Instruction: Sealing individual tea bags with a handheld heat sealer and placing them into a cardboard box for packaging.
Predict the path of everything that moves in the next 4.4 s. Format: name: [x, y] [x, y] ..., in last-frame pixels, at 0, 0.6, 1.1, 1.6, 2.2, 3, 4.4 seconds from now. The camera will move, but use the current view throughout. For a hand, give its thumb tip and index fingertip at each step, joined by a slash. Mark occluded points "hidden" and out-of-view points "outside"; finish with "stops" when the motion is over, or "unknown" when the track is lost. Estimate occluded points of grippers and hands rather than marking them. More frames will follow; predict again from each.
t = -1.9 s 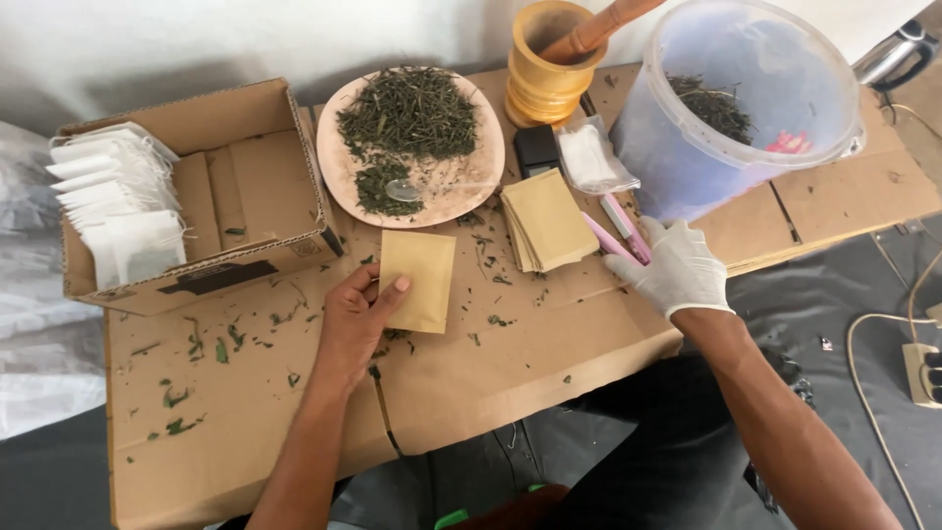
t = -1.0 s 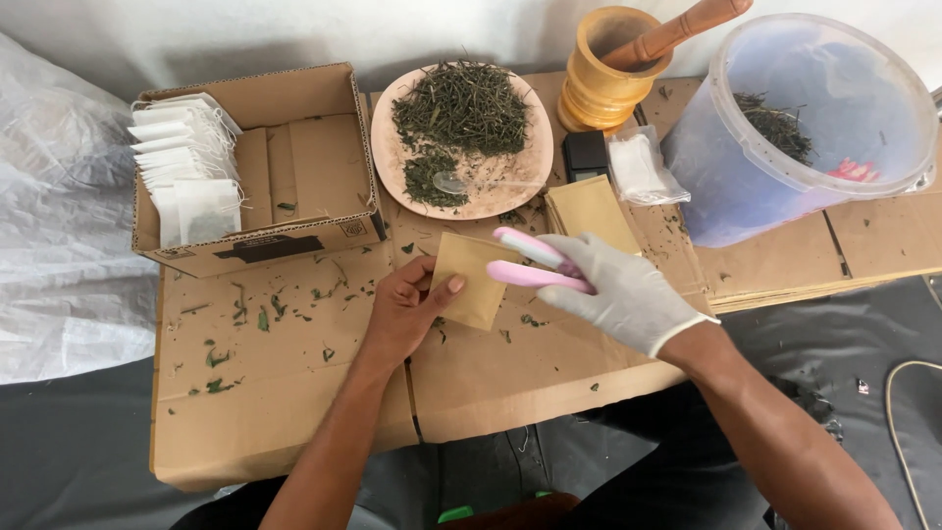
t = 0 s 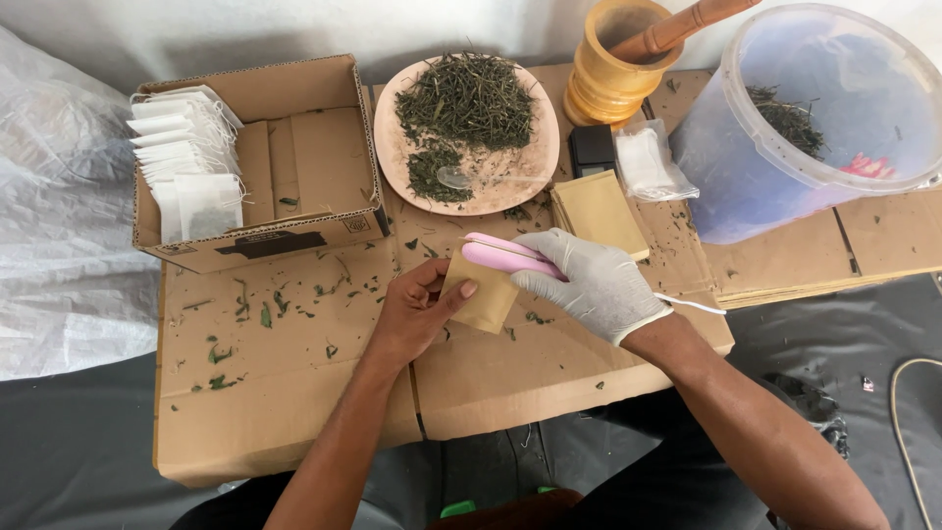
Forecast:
pink handheld heat sealer: [521, 261] [514, 268] [511, 275] [511, 272] [511, 262] [505, 238] [505, 236]
brown paper tea sachet: [481, 290] [484, 295] [484, 296] [484, 292] [483, 281] [466, 271] [466, 270]
left hand: [472, 281]/[476, 269] [474, 283]/[466, 238] [478, 279]/[478, 250] [479, 277]/[477, 245] [478, 272]/[478, 226] [444, 251]/[466, 238] [440, 256]/[467, 244]
right hand: [516, 278]/[517, 245] [512, 286]/[515, 259] [510, 294]/[508, 264] [508, 291]/[504, 256] [512, 284]/[510, 254] [499, 260]/[502, 232] [502, 256]/[506, 230]

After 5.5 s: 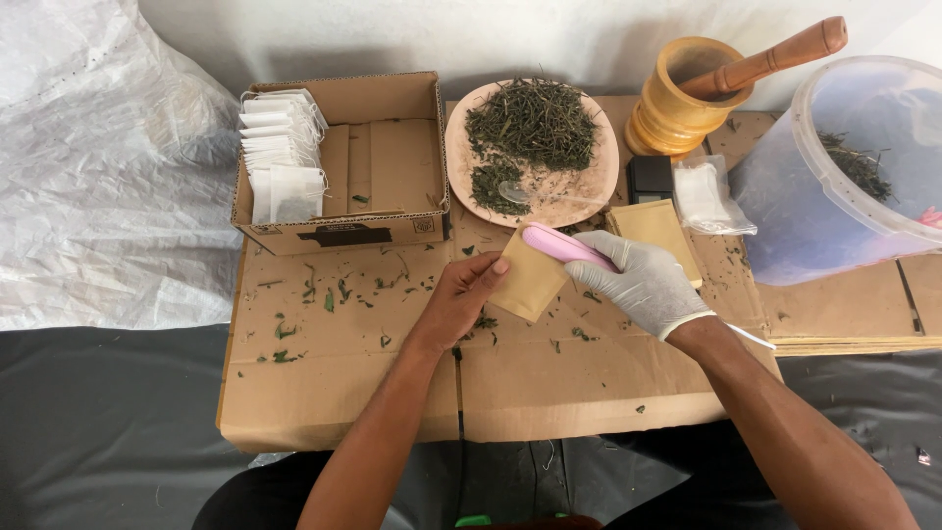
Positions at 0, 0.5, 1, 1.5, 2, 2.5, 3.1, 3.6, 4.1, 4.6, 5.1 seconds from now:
right hand: [562, 268]/[567, 246] [562, 266]/[568, 244] [562, 266]/[568, 244] [560, 265]/[568, 241] [562, 266]/[568, 235] [568, 261]/[571, 229] [559, 263]/[567, 233] [567, 263]/[562, 253] [571, 260]/[556, 259] stops

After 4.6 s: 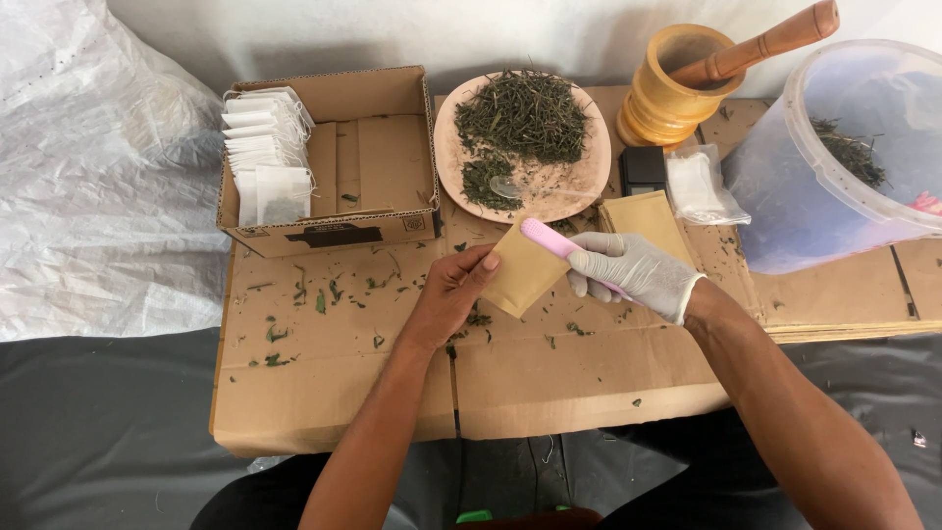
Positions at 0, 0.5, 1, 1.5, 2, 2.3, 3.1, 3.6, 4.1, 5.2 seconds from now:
pink handheld heat sealer: [562, 246] [564, 247] [562, 239] [561, 238] [560, 237] [561, 238] [725, 216] [718, 250] [715, 265] [711, 294]
brown paper tea sachet: [523, 269] [524, 270] [520, 269] [520, 269] [519, 268] [519, 266] [525, 261] [523, 261] [518, 258] [317, 127]
left hand: [494, 253]/[518, 239] [494, 254]/[518, 242] [498, 254]/[519, 242] [498, 253]/[521, 240] [494, 253]/[517, 241] [493, 249]/[517, 238] [494, 255]/[521, 251] [490, 256]/[517, 248] [485, 254]/[510, 242] [289, 102]/[309, 113]
right hand: [563, 253]/[547, 256] [567, 255]/[551, 259] [550, 259]/[560, 233] [547, 258]/[562, 225] [549, 257]/[565, 223] [548, 259]/[560, 220] [718, 238]/[727, 206] [713, 268]/[719, 269] [701, 282]/[726, 298] [774, 244]/[769, 204]

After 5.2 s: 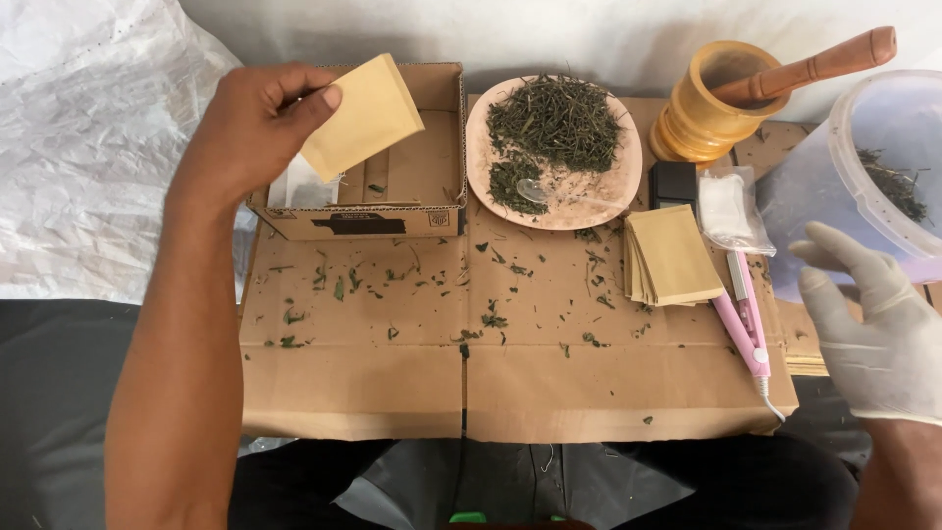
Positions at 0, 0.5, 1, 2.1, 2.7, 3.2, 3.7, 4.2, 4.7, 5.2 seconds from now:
brown paper tea sachet: [361, 116] [379, 130] [404, 161] [387, 192] [403, 153] [400, 77] [402, 122] [401, 130] [470, 155] [513, 200]
left hand: [337, 90]/[354, 102] [371, 109]/[377, 107] [384, 160]/[398, 153] [362, 194]/[376, 185] [375, 132]/[402, 97] [379, 94]/[360, 29] [384, 119]/[377, 117] [384, 133]/[379, 75] [442, 169]/[444, 146] [478, 197]/[488, 159]
right hand: [813, 272]/[810, 231] [697, 302]/[687, 261] [638, 333]/[628, 291] [610, 352]/[596, 319] [609, 353]/[595, 320] [618, 321]/[605, 284] [595, 330]/[583, 302] [599, 337]/[586, 308] [601, 224]/[598, 192] [559, 215]/[576, 212]

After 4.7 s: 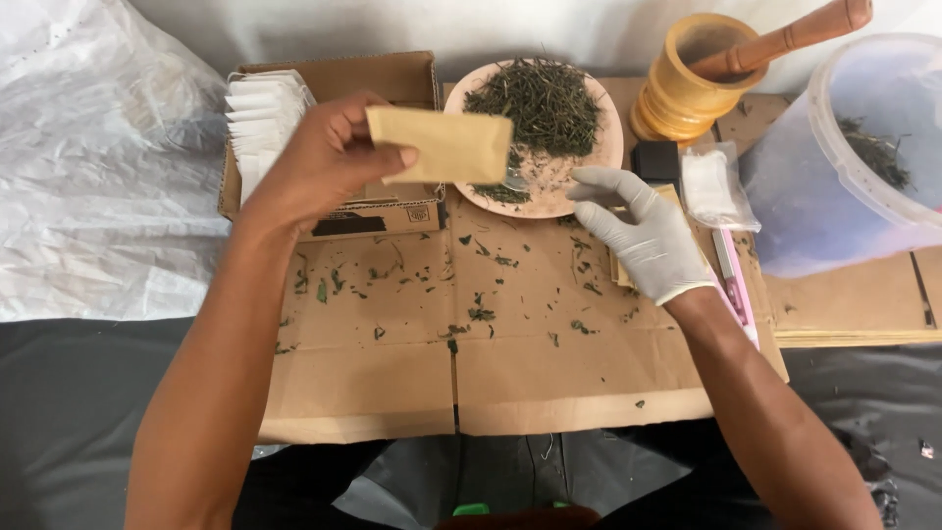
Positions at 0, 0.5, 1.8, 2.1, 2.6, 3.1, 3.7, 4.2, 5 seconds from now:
brown paper tea sachet: [440, 146] [482, 192] [357, 155] [376, 174] [376, 135] [380, 93] [369, 86] [370, 82] [365, 60]
left hand: [411, 162]/[412, 138] [448, 189]/[456, 149] [365, 149]/[362, 156] [375, 165]/[359, 186] [369, 122]/[371, 119] [373, 80]/[374, 80] [355, 71]/[365, 71] [355, 71]/[362, 45] [354, 180]/[359, 169]
right hand: [580, 209]/[576, 177] [536, 202]/[554, 198] [500, 204]/[488, 189] [592, 313]/[572, 296] [601, 339]/[587, 324] [606, 331]/[588, 320] stops

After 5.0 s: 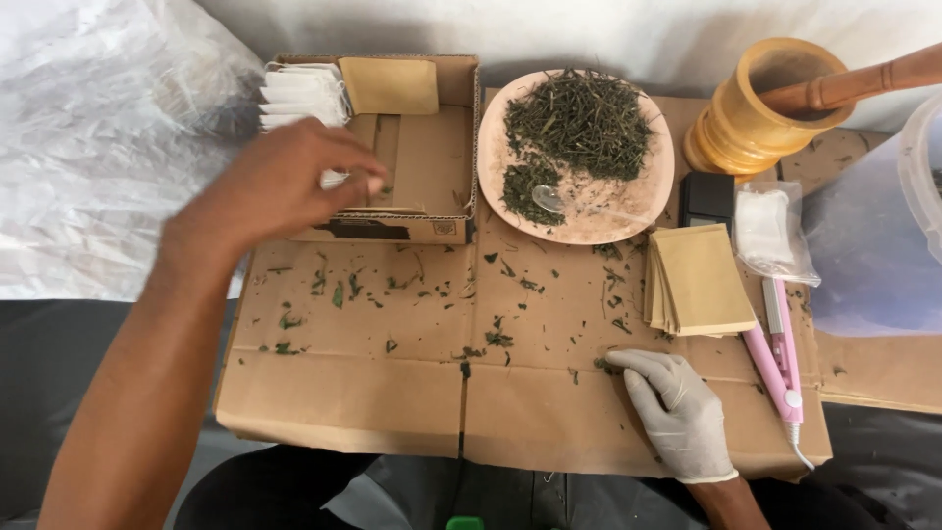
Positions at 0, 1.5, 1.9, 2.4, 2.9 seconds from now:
pair of brown paper tea sachets: [383, 211] [417, 126] [406, 104] [401, 95] [410, 98]
left hand: [382, 191]/[389, 178] [384, 72]/[395, 90] [374, 110]/[367, 107] [354, 113]/[353, 92] [386, 87]/[374, 61]

